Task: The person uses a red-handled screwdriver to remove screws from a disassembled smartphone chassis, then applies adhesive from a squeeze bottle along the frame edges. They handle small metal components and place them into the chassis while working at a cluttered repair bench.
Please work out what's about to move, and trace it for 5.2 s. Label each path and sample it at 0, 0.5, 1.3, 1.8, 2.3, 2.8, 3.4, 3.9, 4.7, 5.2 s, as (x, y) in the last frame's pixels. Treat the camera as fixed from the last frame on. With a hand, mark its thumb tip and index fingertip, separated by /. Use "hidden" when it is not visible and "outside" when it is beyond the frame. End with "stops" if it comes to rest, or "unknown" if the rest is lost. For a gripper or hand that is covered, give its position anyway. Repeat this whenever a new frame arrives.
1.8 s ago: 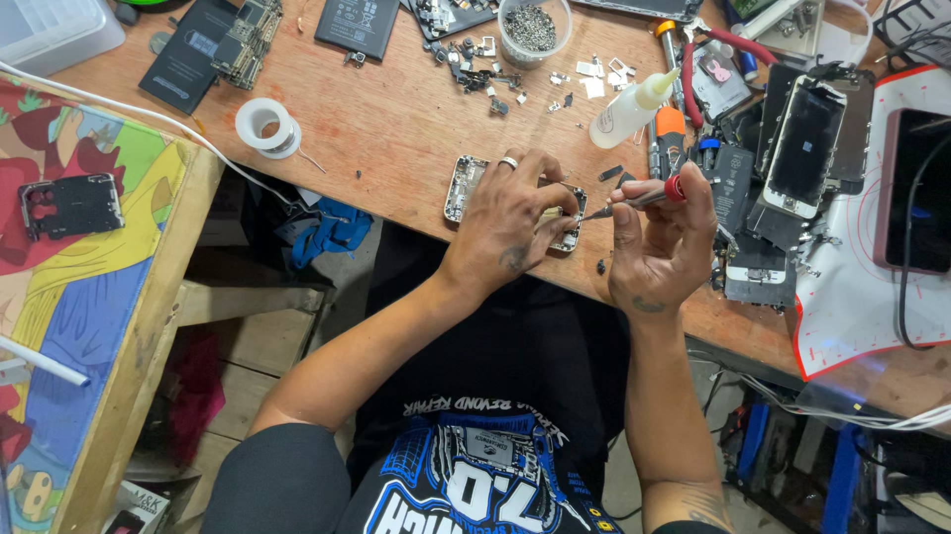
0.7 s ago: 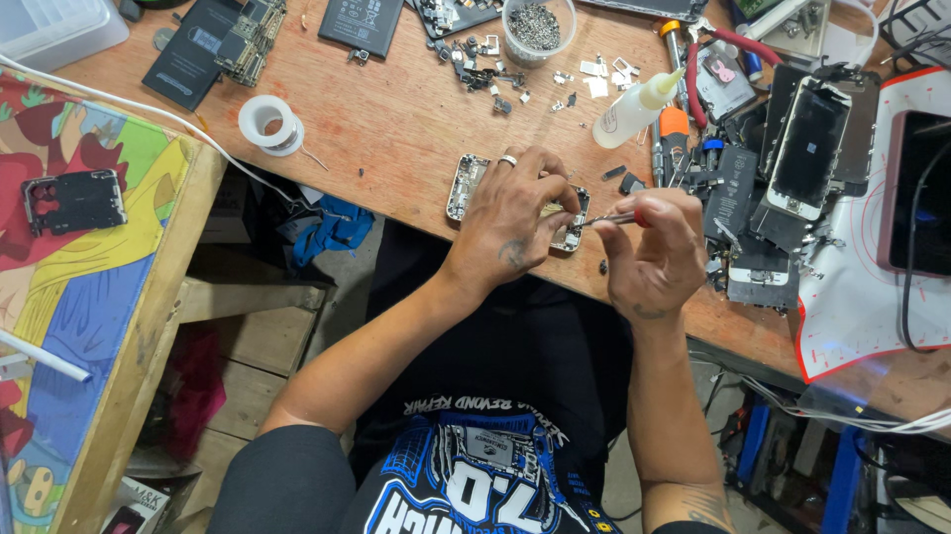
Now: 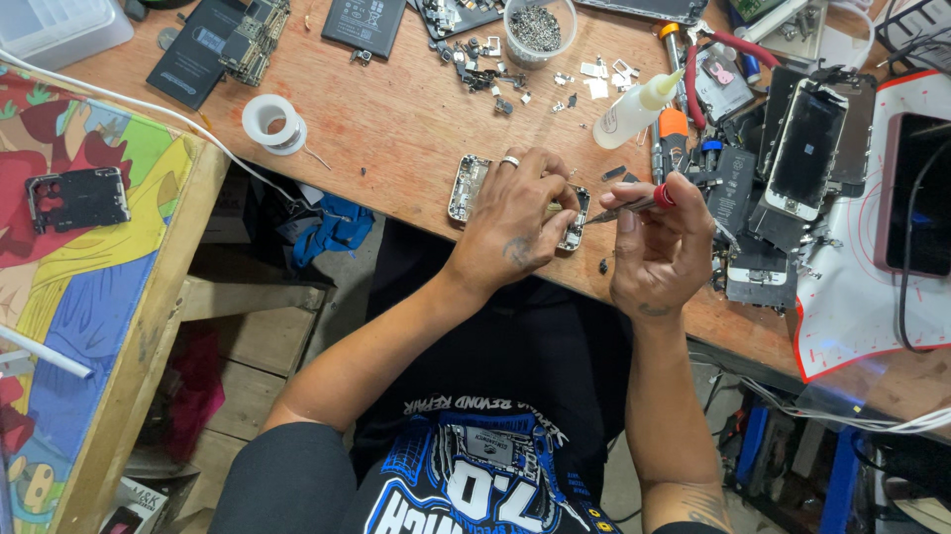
red-capped precision screwdriver: (630, 206) (633, 208) (631, 213) (664, 206) (668, 201) (672, 201) (718, 204) (710, 203) (704, 203) (699, 201)
gold smartphone chassis: (519, 202) (519, 202) (518, 202) (519, 204) (518, 204) (517, 203) (523, 193) (540, 209) (535, 176) (553, 206)
left hand: (571, 220)/(566, 212) (573, 218)/(566, 211) (575, 220)/(566, 212) (567, 206)/(563, 204) (565, 211)/(567, 196) (563, 205)/(561, 197) (631, 189)/(646, 180) (562, 254)/(561, 177) (520, 169)/(544, 142) (529, 224)/(546, 218)
right hand: (626, 211)/(672, 176) (627, 213)/(679, 177) (615, 222)/(670, 193) (662, 207)/(725, 189) (667, 201)/(733, 187) (674, 203)/(740, 190) (736, 202)/(811, 191) (727, 201)/(805, 184) (719, 198)/(788, 185) (708, 196)/(773, 181)

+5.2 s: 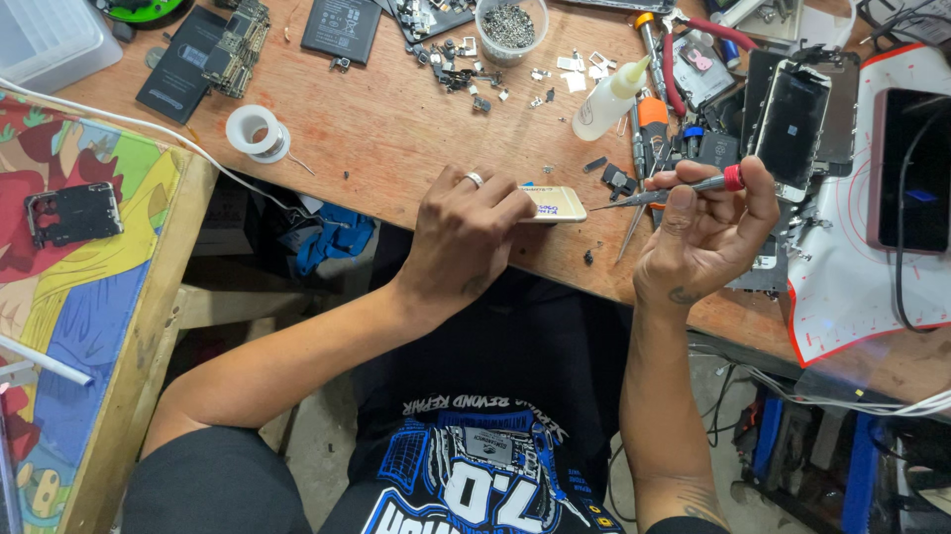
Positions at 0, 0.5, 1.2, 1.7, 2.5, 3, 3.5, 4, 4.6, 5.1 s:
red-capped precision screwdriver: (675, 191) (685, 191) (612, 261) (606, 269) (592, 243) (588, 241) (563, 184) outside (512, 16) (615, 110)
gold smartphone chassis: (528, 203) (491, 155) (421, 168) (415, 177) stops
left hand: (506, 222)/(522, 215) (479, 150)/(491, 137) (423, 144)/(422, 120) (488, 195)/(486, 195) (521, 197)/(510, 197) (534, 198)/(521, 202) (490, 68)/(491, 84) (503, 25)/(496, 28) (477, 27)/(480, 27) (520, 174)/(521, 170)
right hand: (683, 186)/(746, 167) (689, 187)/(755, 159) (589, 263)/(589, 245) (587, 269)/(587, 251) (581, 237)/(591, 230) (583, 238)/(591, 231) (561, 177)/(567, 175) (510, 4)/outside (520, 36)/(524, 27) (583, 112)/(586, 110)

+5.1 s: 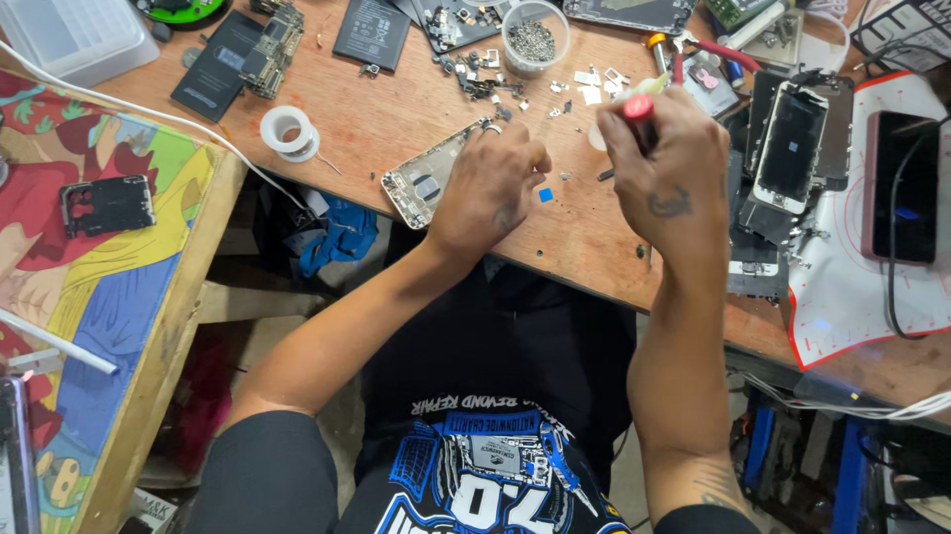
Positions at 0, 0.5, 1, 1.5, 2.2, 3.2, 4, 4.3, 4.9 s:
red-capped precision screwdriver: (639, 116) (613, 209) (602, 209) (583, 220) (538, 113) (537, 18) outside outside outside
left hand: (542, 176)/(542, 172) (559, 202)/(558, 199) (561, 193)/(558, 196) (561, 201)/(557, 197) (523, 46)/(509, 42) (521, 3)/outside outside outside outside
right hand: (608, 117)/(610, 116) (603, 211)/(598, 200) (602, 214)/(596, 204) (584, 221)/(582, 207) (533, 116)/(544, 107) (538, 34)/(536, 30) outside outside outside

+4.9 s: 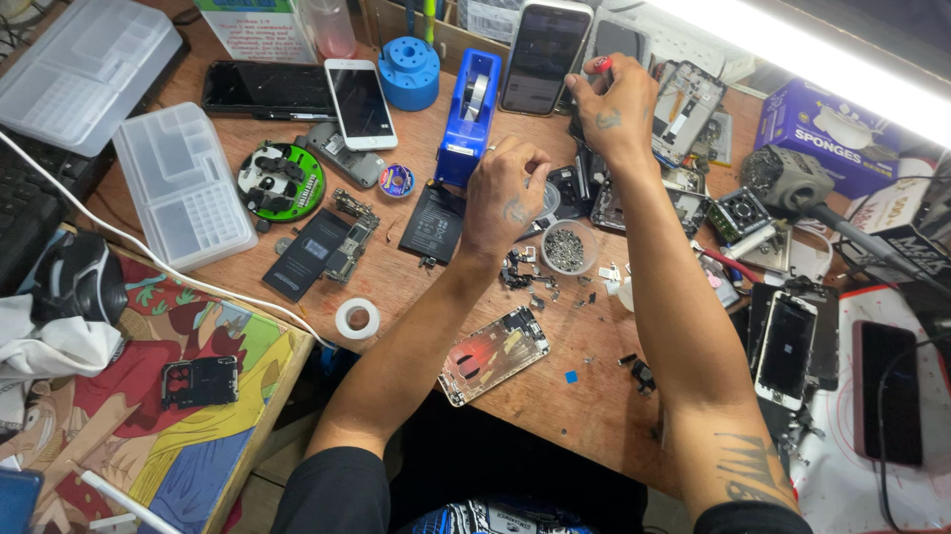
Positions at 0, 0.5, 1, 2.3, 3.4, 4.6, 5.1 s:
red-capped precision screwdriver: (602, 67) (615, 182) (635, 298) (672, 387) (630, 404) (611, 412) (628, 412)
gold smartphone chassis: (493, 356) (493, 356) (504, 368) (535, 379) (535, 380) (538, 379) (536, 370)
left hand: (548, 168)/(545, 164) (553, 200)/(549, 195) (546, 375)/(527, 319) (561, 360)/(558, 357) (560, 373)/(560, 369) (564, 372)/(565, 371) (584, 415)/(576, 403)
right hand: (573, 79)/(591, 75) (593, 192)/(604, 186) (620, 302)/(615, 294) (638, 387)/(657, 360) (600, 401)/(637, 377) (594, 411)/(604, 391) (602, 406)/(615, 388)

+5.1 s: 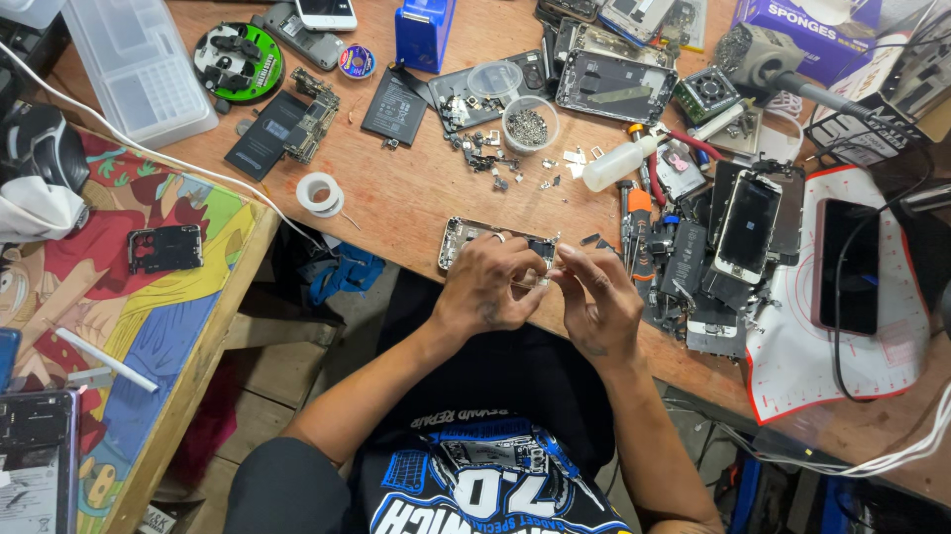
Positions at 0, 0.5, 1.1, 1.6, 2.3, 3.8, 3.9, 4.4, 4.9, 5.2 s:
red-capped precision screwdriver: (576, 270) (575, 269) (570, 262) (568, 263) (570, 266) (589, 260) (591, 259) (601, 261) (587, 261) (586, 260)
left hand: (542, 287)/(534, 277) (545, 298)/(536, 277) (548, 296)/(536, 275) (548, 291)/(537, 277) (544, 283)/(538, 275) (535, 280)/(539, 272) (535, 282)/(539, 268) (536, 276)/(534, 269) (538, 270)/(531, 264) (539, 268)/(531, 264)
right hand: (555, 270)/(563, 244) (552, 270)/(566, 247) (561, 267)/(588, 250) (563, 269)/(586, 247) (555, 269)/(589, 248) (574, 266)/(623, 241) (577, 266)/(627, 242) (588, 264)/(639, 244) (570, 269)/(609, 245) (567, 266)/(607, 245)

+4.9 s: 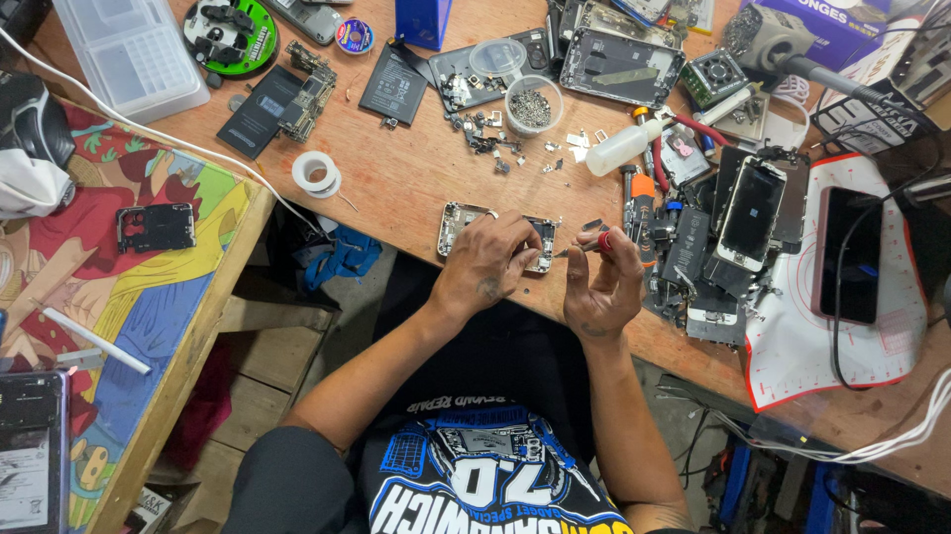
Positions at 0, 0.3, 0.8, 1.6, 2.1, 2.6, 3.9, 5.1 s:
right hand: (570, 253)/(611, 229) (567, 250)/(609, 228) (561, 250)/(588, 228) (566, 249)/(606, 225) (572, 257)/(607, 228) (567, 249)/(612, 229) (574, 250)/(612, 222) (589, 246)/(646, 226)

